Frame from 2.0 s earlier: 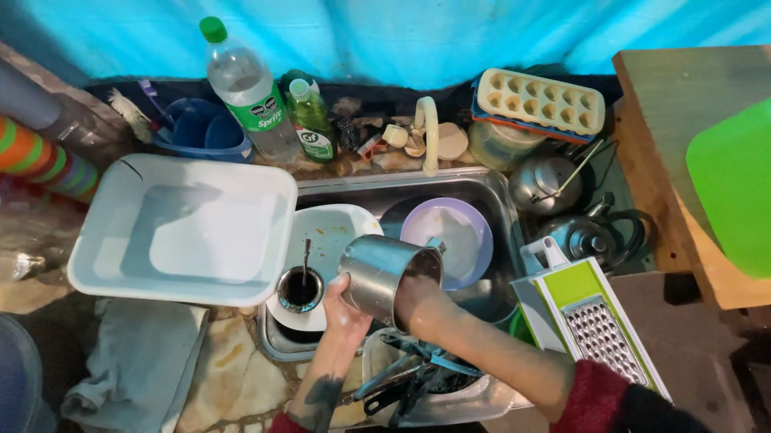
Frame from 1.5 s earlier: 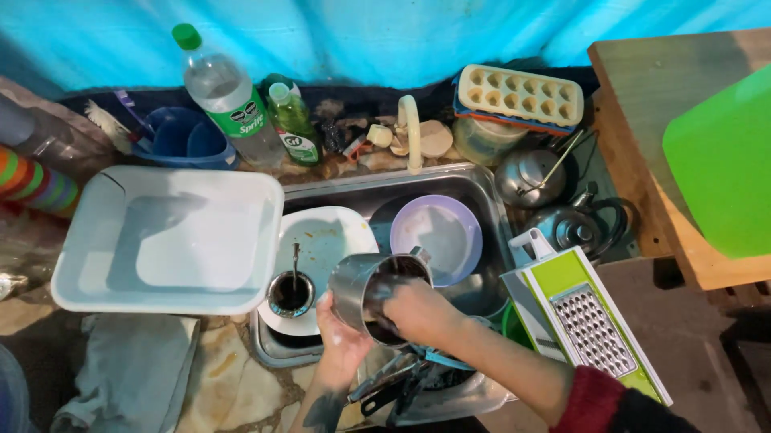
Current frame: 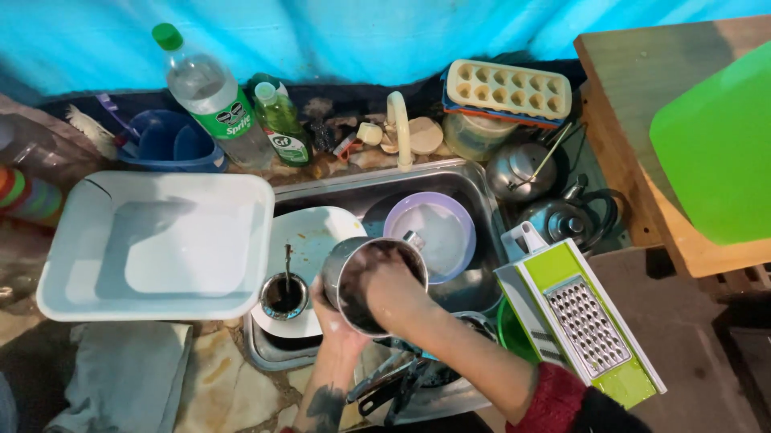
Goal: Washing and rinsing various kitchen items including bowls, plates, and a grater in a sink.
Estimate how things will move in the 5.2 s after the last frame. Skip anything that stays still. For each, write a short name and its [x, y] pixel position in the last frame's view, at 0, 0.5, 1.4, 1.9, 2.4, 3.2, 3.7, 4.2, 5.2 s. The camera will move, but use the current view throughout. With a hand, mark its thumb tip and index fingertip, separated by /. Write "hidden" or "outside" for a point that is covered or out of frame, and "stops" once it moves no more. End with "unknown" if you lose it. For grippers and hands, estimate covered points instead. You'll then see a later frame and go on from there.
stainless steel mug: [373, 283] [374, 282] [383, 279] [375, 291] [375, 286] [390, 264] [359, 281] [275, 401] [258, 400]
mate cup with metal straw: [284, 295] [284, 295] [284, 295] [284, 295] [284, 295] [288, 284] [282, 309] [204, 392] [195, 407]
purple plastic bowl: [431, 236] [431, 236] [431, 236] [431, 236] [431, 236] [431, 236] [431, 236] [431, 236] [414, 241]
yellow scouring sponge: hidden hidden hidden hidden hidden [407, 284] [368, 303] [278, 421] hidden
left hand: [315, 275]/[355, 255] [316, 269]/[361, 250] [328, 266]/[363, 248] [326, 275]/[350, 260] [321, 284]/[345, 269] [305, 304]/[273, 273] [288, 345]/[259, 287] [225, 410]/[164, 376] [349, 317]/[338, 288]
right hand: [374, 297]/[365, 283] [381, 304]/[354, 292] [381, 297]/[378, 268] [380, 302]/[383, 291] [364, 314]/[353, 289] [405, 320]/[383, 289] [368, 333]/[350, 316] outside [401, 272]/[403, 264]

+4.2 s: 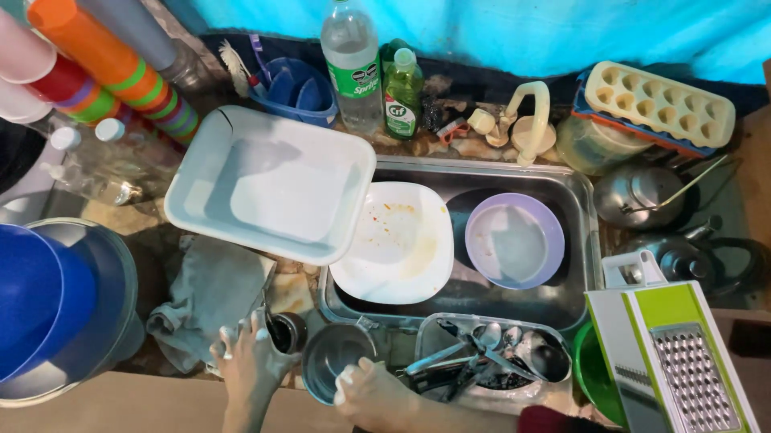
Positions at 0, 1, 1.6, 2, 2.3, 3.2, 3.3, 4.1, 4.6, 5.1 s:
purple plastic bowl: [514, 241] [502, 247] [507, 256] [484, 253] [463, 258] [472, 261] [473, 256] [471, 275] [490, 275] [487, 251]
yellow scouring sponge: [346, 380] hidden [548, 291] [474, 275] [461, 273] [472, 271] [438, 279] [468, 227] [466, 229] [487, 250]
left hand: [299, 355]/[257, 308] [436, 305]/[429, 274] [531, 286]/[519, 232] [467, 267]/[438, 219] [439, 272]/[422, 224] [424, 261]/[425, 216] [428, 260]/[421, 216] [424, 271]/[431, 224] [443, 275]/[451, 223] [435, 250]/[434, 208]
right hand: [351, 410]/[357, 402] [483, 275]/[487, 268] [530, 266]/[525, 261] [477, 276]/[468, 261] [465, 271]/[459, 268] [465, 284]/[452, 267] [437, 295]/[429, 277] [472, 254]/[466, 245] [489, 253]/[488, 251] [491, 263]/[483, 252]

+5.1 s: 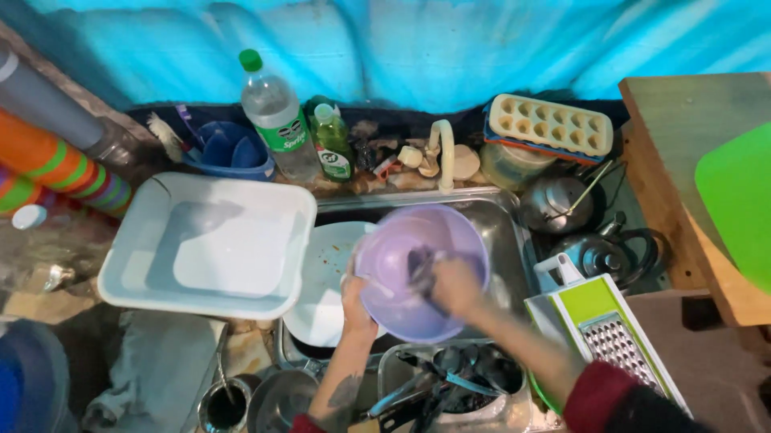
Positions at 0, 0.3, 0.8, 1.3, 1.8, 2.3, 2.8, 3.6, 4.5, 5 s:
purple plastic bowl: [422, 273] [416, 274] [421, 288] [420, 281] [418, 259] [425, 292] [416, 257] [378, 249] [453, 264] [447, 271]
yellow scouring sponge: [422, 272] [417, 277] [408, 293] [397, 248] [390, 307] [407, 238] [457, 267] [443, 275] [586, 305] [599, 325]
left hand: [365, 279]/[364, 240] [364, 289]/[358, 248] [371, 298]/[369, 254] [364, 289]/[363, 247] [374, 271]/[366, 240] [385, 269]/[392, 256] [376, 251]/[388, 224] [389, 306]/[373, 296] [424, 275]/[428, 285] [394, 290]/[397, 293]
right hand: [427, 283]/[419, 274] [418, 287]/[410, 275] [422, 292]/[419, 291] [411, 272]/[406, 262] [394, 298]/[380, 288] [422, 257]/[410, 229] [446, 253]/[447, 258] [434, 267]/[437, 261] [559, 305]/[575, 272] [467, 197]/[455, 195]

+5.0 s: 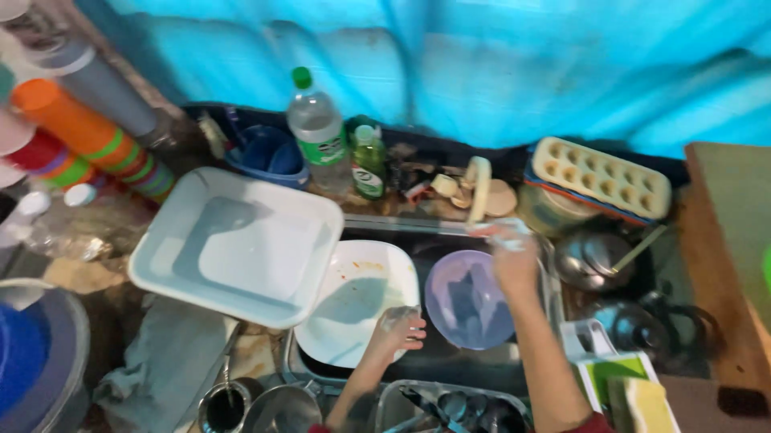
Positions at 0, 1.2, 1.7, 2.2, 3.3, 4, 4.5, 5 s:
left hand: [413, 312]/[415, 315] [406, 252]/[424, 247] [468, 260]/[464, 248] [464, 249]/[460, 240] [468, 247]/[467, 240] [470, 232]/[472, 226] [457, 250]/[456, 245] [446, 281]/[446, 276]
right hand: [505, 231]/[492, 227] [484, 212]/[469, 213] [449, 227]/[428, 230] [448, 232]/[443, 241] [473, 230]/[465, 235] [484, 227]/[460, 227] [472, 251]/[467, 256] [480, 311]/[493, 288]

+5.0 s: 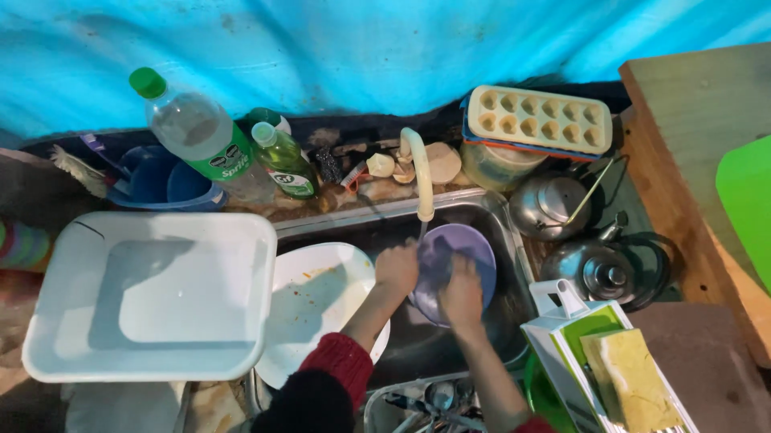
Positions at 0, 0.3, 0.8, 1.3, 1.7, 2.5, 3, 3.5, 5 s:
purple plastic bowl: [451, 274] [438, 276] [407, 282] [412, 255] [449, 247] [416, 221] [425, 249] [422, 255] [431, 251]
left hand: [406, 260]/[405, 255] [412, 246]/[407, 250] [379, 245]/[376, 249] [361, 230]/[358, 229] [407, 238]/[401, 241] [381, 263]/[372, 240] [380, 290]/[357, 237] [383, 286]/[362, 238] [425, 207]/[427, 189]
right hand: [446, 284]/[454, 257] [437, 223]/[442, 214] [432, 231]/[429, 229] [453, 264]/[456, 260] [480, 277]/[509, 218] [464, 237]/[473, 223] [405, 219]/[396, 220] [407, 215]/[403, 214] [431, 248]/[424, 240]

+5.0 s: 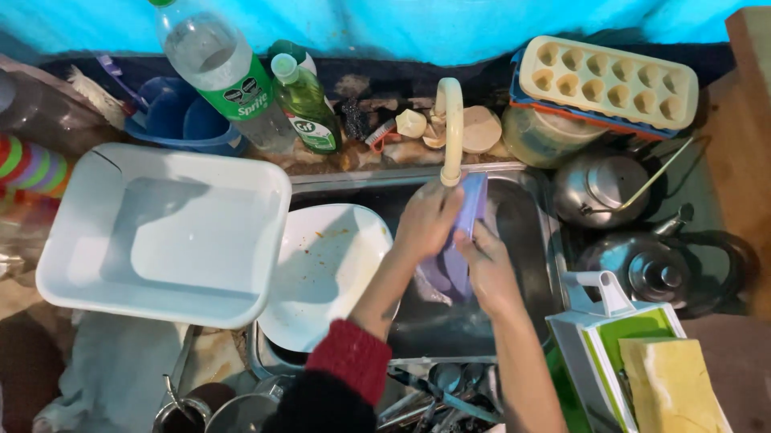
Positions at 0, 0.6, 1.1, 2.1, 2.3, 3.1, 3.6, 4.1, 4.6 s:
purple plastic bowl: [455, 238] [444, 242] [462, 210] [463, 216] [440, 209] [435, 222] [432, 209] [437, 245] [425, 257]
left hand: [455, 188]/[459, 169] [447, 183]/[447, 187] [399, 184]/[409, 179] [379, 200]/[408, 192] [351, 194]/[384, 180] [353, 219]/[381, 201] [392, 182]/[396, 189] [374, 245]/[348, 216] [390, 198]/[393, 195]
right hand: [456, 235]/[449, 225] [462, 250]/[455, 242] [525, 223]/[507, 205] [517, 222]/[529, 210] [501, 231]/[486, 216] [495, 224]/[497, 212] [509, 213]/[473, 217] [503, 237]/[487, 215] [434, 183]/[439, 180]

